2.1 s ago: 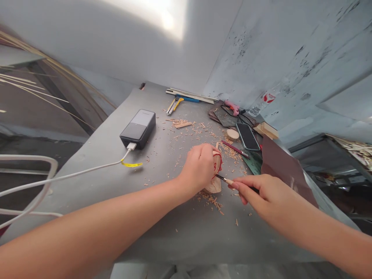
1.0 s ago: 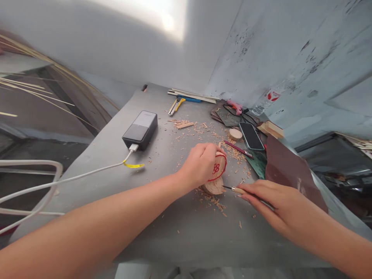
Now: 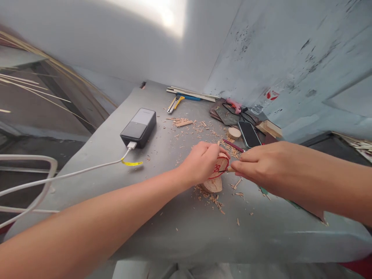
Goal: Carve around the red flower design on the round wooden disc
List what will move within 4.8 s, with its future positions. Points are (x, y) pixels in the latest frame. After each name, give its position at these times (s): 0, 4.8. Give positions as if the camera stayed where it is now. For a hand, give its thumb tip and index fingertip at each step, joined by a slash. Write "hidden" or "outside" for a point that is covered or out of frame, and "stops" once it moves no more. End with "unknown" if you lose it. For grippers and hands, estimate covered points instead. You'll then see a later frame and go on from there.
left hand: (220, 148)/(229, 163) (225, 157)/(231, 171)
right hand: (252, 176)/(253, 185) (255, 181)/(238, 186)

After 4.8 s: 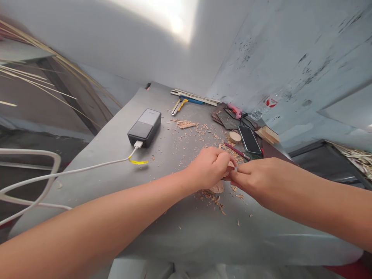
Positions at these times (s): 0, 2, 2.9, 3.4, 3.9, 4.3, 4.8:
wooden disc with red flower design: (224, 168) hidden (219, 161) (221, 164) (219, 167) stops
wood-handled carving knife: (230, 178) (235, 188) (233, 184) (235, 193) (237, 176) (237, 175) (232, 174)
right hand: (255, 184)/(240, 188) (233, 183)/(243, 204) (233, 186)/(232, 199) (239, 197)/(230, 193) (244, 179)/(240, 180) (246, 177)/(252, 185) (253, 176)/(250, 189)

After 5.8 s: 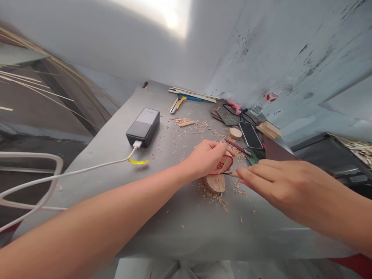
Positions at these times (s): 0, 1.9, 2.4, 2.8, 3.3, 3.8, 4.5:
wood-handled carving knife: (237, 175) hidden (238, 176) (241, 180) (239, 183) (235, 185) (237, 188)
left hand: (226, 150)/(232, 160) (232, 160)/(238, 171) (228, 149)/(229, 160) (222, 146)/(226, 160) (222, 148)/(230, 156) (224, 149)/(233, 157) (222, 146)/(231, 157)

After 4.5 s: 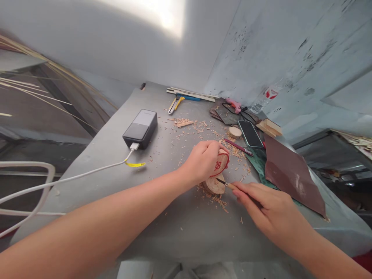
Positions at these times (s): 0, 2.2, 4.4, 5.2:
wood-handled carving knife: (236, 189) (231, 174) (241, 191) (236, 189)
left hand: (220, 146)/(229, 157) (227, 154)/(232, 171) (223, 150)/(228, 166) (216, 149)/(224, 162)
right hand: (239, 192)/(230, 189) (231, 176)/(258, 182) (245, 192)/(237, 193) unknown

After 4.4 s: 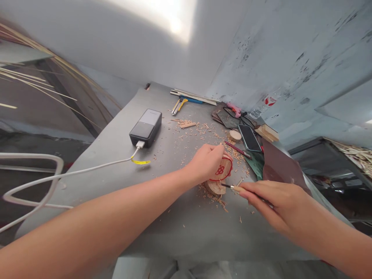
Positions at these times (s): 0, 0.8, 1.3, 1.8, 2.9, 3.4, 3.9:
wooden disc with red flower design: (221, 168) (221, 167) (222, 164) (220, 168) (215, 155) (214, 160) (214, 165)
wood-handled carving knife: (242, 191) (237, 190) (235, 189) (248, 177) (241, 147) (235, 141) (234, 142)
left hand: (225, 152)/(230, 167) (219, 151)/(226, 163) (219, 150)/(228, 161) (220, 151)/(229, 159) (216, 140)/(227, 145) (221, 142)/(230, 152) (220, 146)/(225, 152)

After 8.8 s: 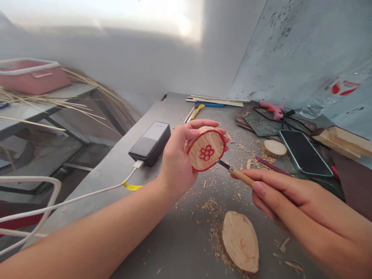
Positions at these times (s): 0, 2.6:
wooden disc with red flower design: (206, 150) (229, 168)
wood-handled carving knife: (249, 181) (267, 187)
left hand: (199, 128)/(216, 125) (228, 140)/(257, 148)
right hand: (250, 183)/(228, 185) (259, 182)/(278, 213)

